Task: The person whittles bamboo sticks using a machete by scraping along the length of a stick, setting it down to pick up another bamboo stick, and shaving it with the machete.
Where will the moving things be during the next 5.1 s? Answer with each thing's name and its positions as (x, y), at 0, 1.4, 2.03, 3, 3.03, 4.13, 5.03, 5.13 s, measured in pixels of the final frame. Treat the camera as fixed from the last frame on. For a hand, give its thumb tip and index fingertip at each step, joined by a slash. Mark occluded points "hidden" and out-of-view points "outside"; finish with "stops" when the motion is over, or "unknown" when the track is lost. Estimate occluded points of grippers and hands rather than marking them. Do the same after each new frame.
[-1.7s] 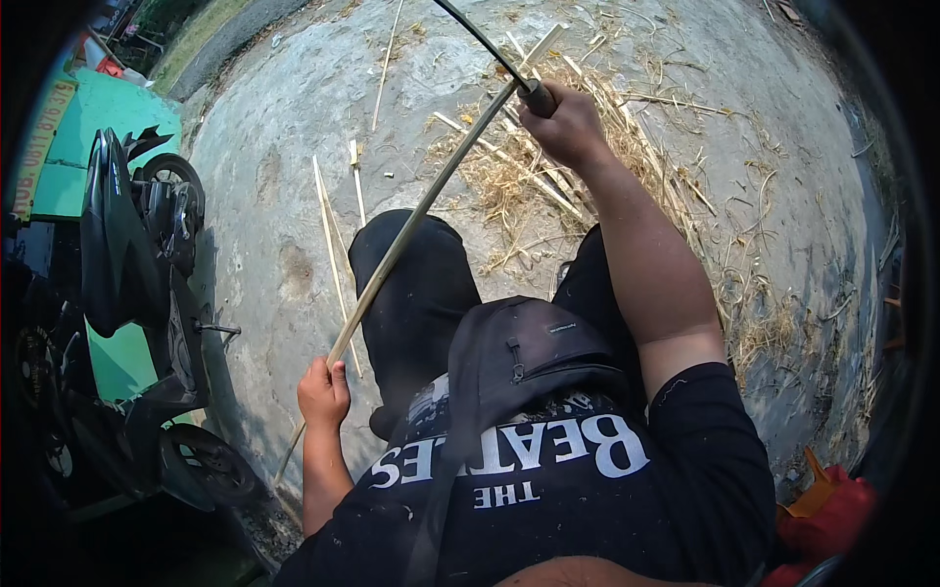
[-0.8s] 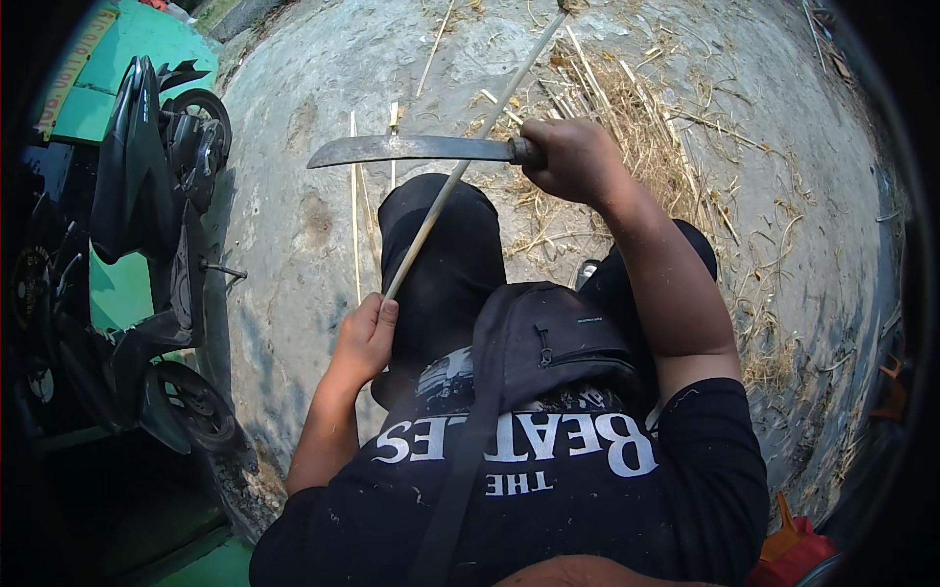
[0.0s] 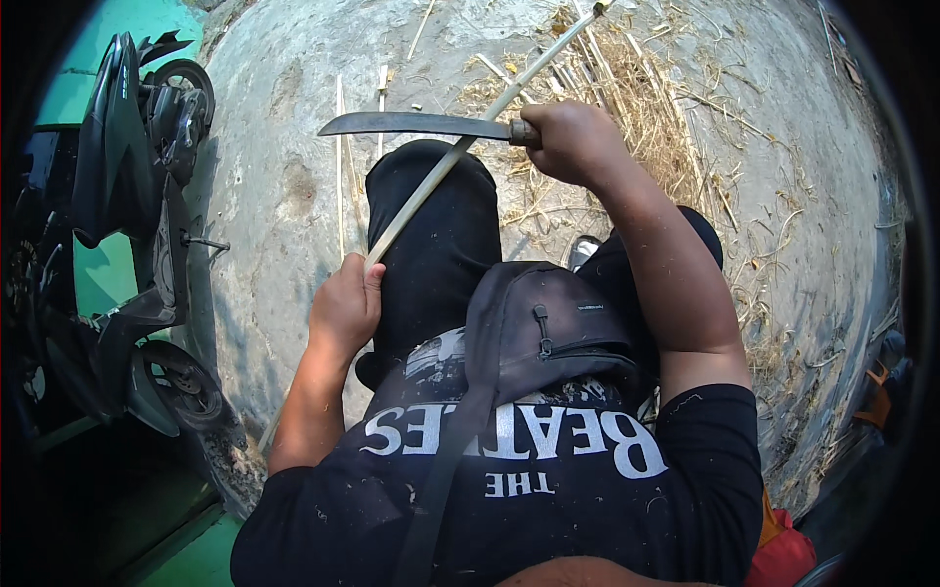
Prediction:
machete with wooden handle: (435, 125) (518, 46) (454, 88) (424, 111) (448, 70) (464, 86) (416, 132) (460, 54)
long bamboo stick: (423, 192) (425, 184) (418, 176) (420, 174) (420, 172) (434, 157) (423, 166) (419, 169)
right hand: (535, 140)/(533, 129) (585, 112)/(579, 100) (546, 134)/(545, 125) (531, 135)/(528, 126) (544, 123)/(541, 114) (558, 135)/(559, 122) (519, 139)/(522, 130) (534, 119)/(536, 113)

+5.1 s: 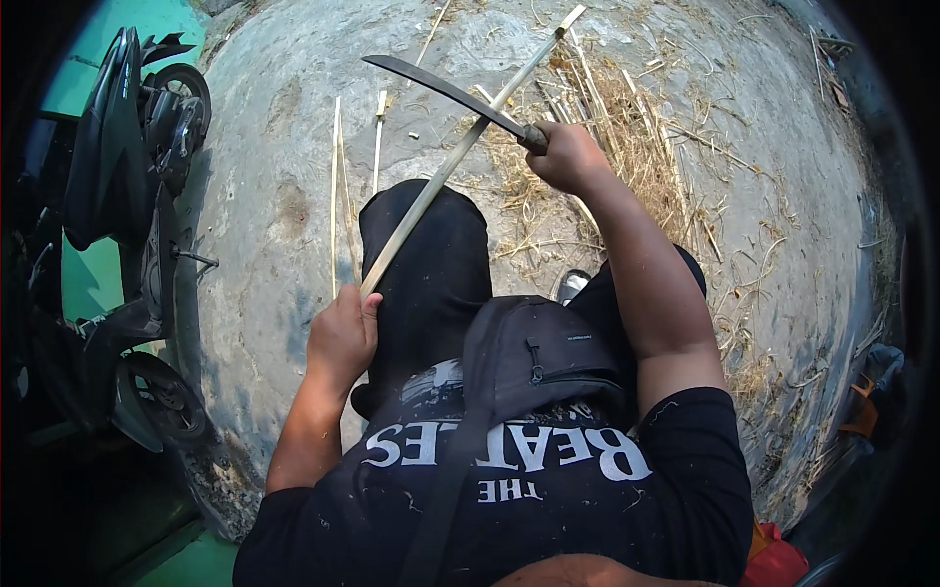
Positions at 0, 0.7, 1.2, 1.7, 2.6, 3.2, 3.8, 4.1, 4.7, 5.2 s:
machete with wooden handle: (461, 95) (452, 117) (480, 102) (425, 144) (398, 187) (428, 179) (445, 130) (457, 114) (433, 140) (448, 118)
left hand: (377, 299)/(358, 311) (378, 305)/(358, 316) (376, 297)/(356, 306) (375, 303)/(356, 313) (367, 301)/(352, 310) (374, 306)/(365, 304) (374, 305)/(361, 301) (371, 305)/(358, 304) (356, 305)/(361, 329) (371, 301)/(360, 313)
right hand: (529, 162)/(531, 156) (534, 176)/(530, 166) (546, 162)/(545, 156) (528, 178)/(527, 166) (507, 193)/(503, 181) (531, 192)/(522, 183) (532, 186)/(524, 175) (544, 170)/(538, 161) (527, 189)/(523, 175) (536, 172)/(530, 162)

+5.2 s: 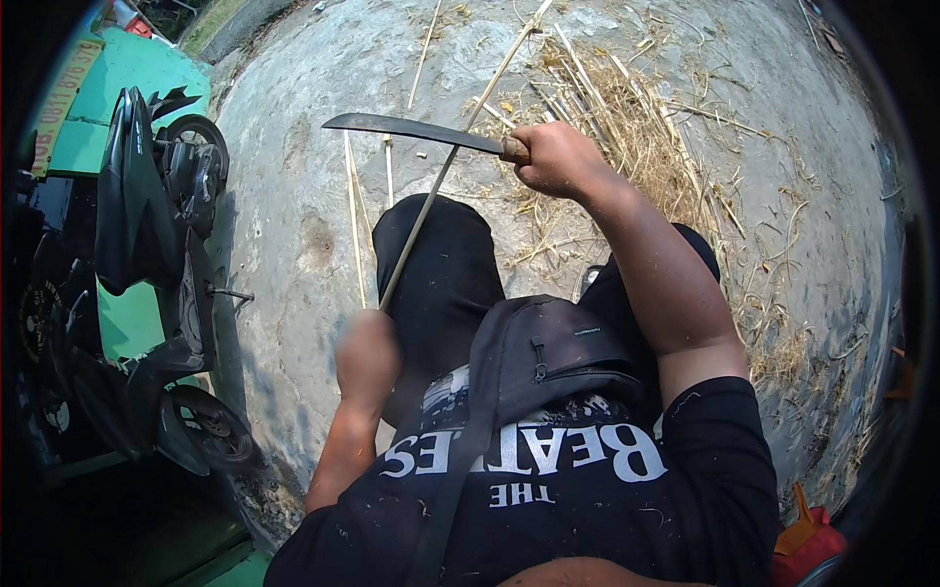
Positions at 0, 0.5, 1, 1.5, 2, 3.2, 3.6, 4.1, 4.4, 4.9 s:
machete with wooden handle: (430, 132) (408, 169) (442, 101) (477, 91) (480, 103) (450, 100) (447, 113) (473, 106) (490, 79) (501, 85)
long bamboo stick: (420, 220) (419, 231) (412, 237) (417, 235) (416, 240) (406, 226) (409, 238) (394, 254) (390, 264) (383, 276)
left hand: (385, 317)/(377, 330) (384, 324)/(375, 337) (370, 330)/(362, 339) (373, 324)/(361, 335) (369, 326)/(359, 339) (368, 320)/(357, 332) (367, 322)/(358, 335) (352, 335)/(345, 350) (349, 348)/(344, 361) (334, 361)/(330, 376)
right hand: (526, 169)/(520, 160) (515, 176)/(513, 167) (529, 167)/(518, 157) (544, 153)/(542, 143) (555, 151)/(548, 138) (532, 164)/(527, 155) (529, 164)/(522, 151) (554, 148)/(551, 138) (554, 146)/(550, 138) (574, 137)/(570, 130)

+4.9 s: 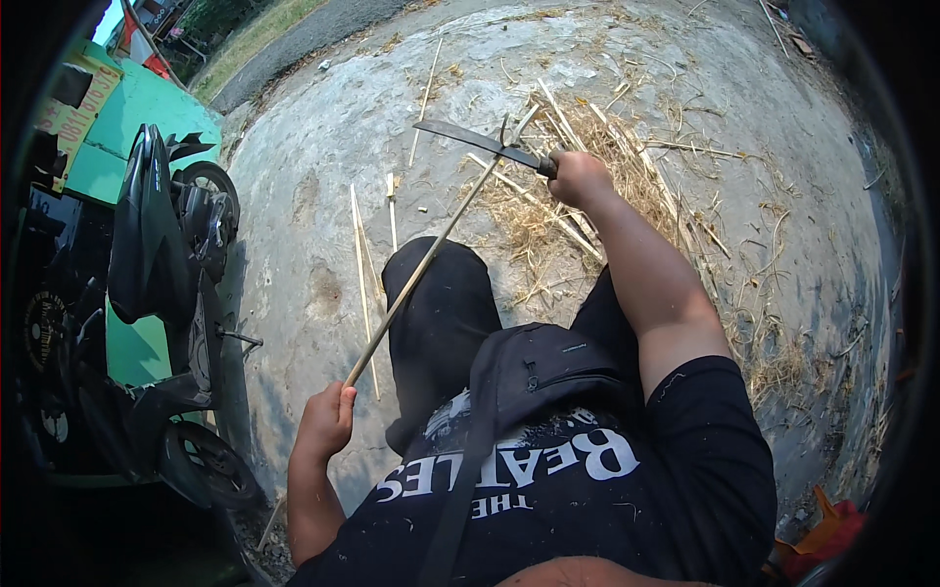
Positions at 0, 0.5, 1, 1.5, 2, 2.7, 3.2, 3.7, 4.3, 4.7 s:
machete with wooden handle: (489, 144) (480, 150) (473, 148) (473, 144) (443, 245) (496, 123) (482, 136) (458, 232) (518, 164) (506, 149)
long bamboo stick: (391, 314) (390, 323) (386, 325) (396, 326) (407, 339) (419, 279) (415, 280) (411, 302) (428, 336) (442, 332)
left hand: (344, 389)/(340, 405) (348, 398)/(344, 414) (353, 405)/(350, 422) (356, 415)/(354, 430) (366, 420)/(362, 435) (397, 383)/(400, 388) (395, 371)/(391, 377) (382, 374)/(388, 387) (387, 398)/(386, 410) (386, 402)/(388, 421)
right hand: (553, 184)/(550, 179) (543, 188)/(542, 182) (536, 185)/(535, 180) (537, 184)/(540, 180) (521, 213)/(525, 207) (537, 191)/(546, 180) (543, 204)/(550, 186) (548, 215)/(559, 209) (581, 201)/(592, 200) (569, 187)/(583, 187)

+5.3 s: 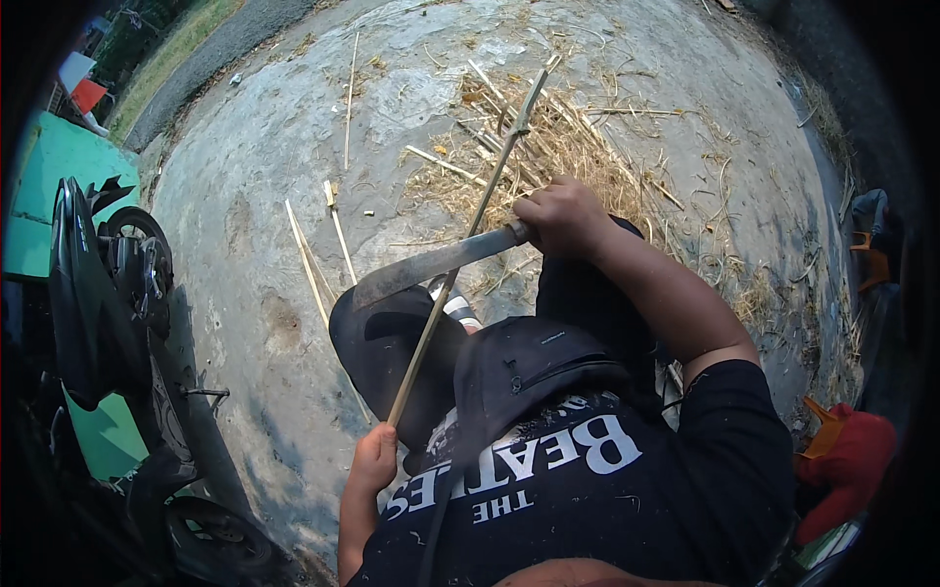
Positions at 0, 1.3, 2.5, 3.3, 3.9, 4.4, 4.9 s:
machete with wooden handle: (441, 260) (428, 116) (424, 241) (413, 241) (452, 92) (452, 100) (407, 174)
long bamboo stick: (426, 338) (409, 318) (412, 319) (392, 320) (411, 316) (408, 321) (402, 320)
right hand: (532, 213)/(542, 209) (511, 151)/(520, 147) (510, 188)/(519, 182) (488, 178)/(497, 171) (533, 114)/(542, 113) (523, 155)/(520, 146) (498, 203)/(493, 195)

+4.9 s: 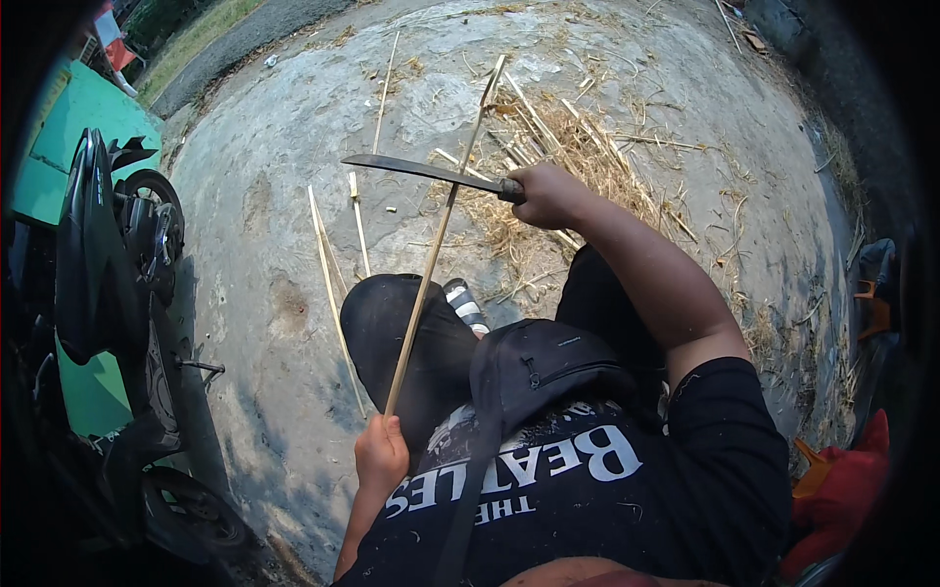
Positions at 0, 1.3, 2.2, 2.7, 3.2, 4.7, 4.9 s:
machete with wooden handle: (438, 173) (485, 107) (528, 64) (610, 60) (642, 71) (533, 75) (527, 70)
long bamboo stick: (414, 317) (413, 318) (379, 308) (387, 320) (391, 322) (410, 281) (420, 270)
left hand: (395, 417)/(390, 430) (392, 423)/(386, 429) (374, 423)/(374, 432) (375, 431)/(372, 436) (376, 438)/(370, 441) (377, 433)/(358, 425) (385, 412)/(352, 396)
right hand: (524, 212)/(519, 204) (548, 163)/(541, 157) (534, 158)/(539, 155) (598, 108)/(584, 102) (620, 115)/(618, 95) (539, 175)/(549, 161) (532, 176)/(541, 162)

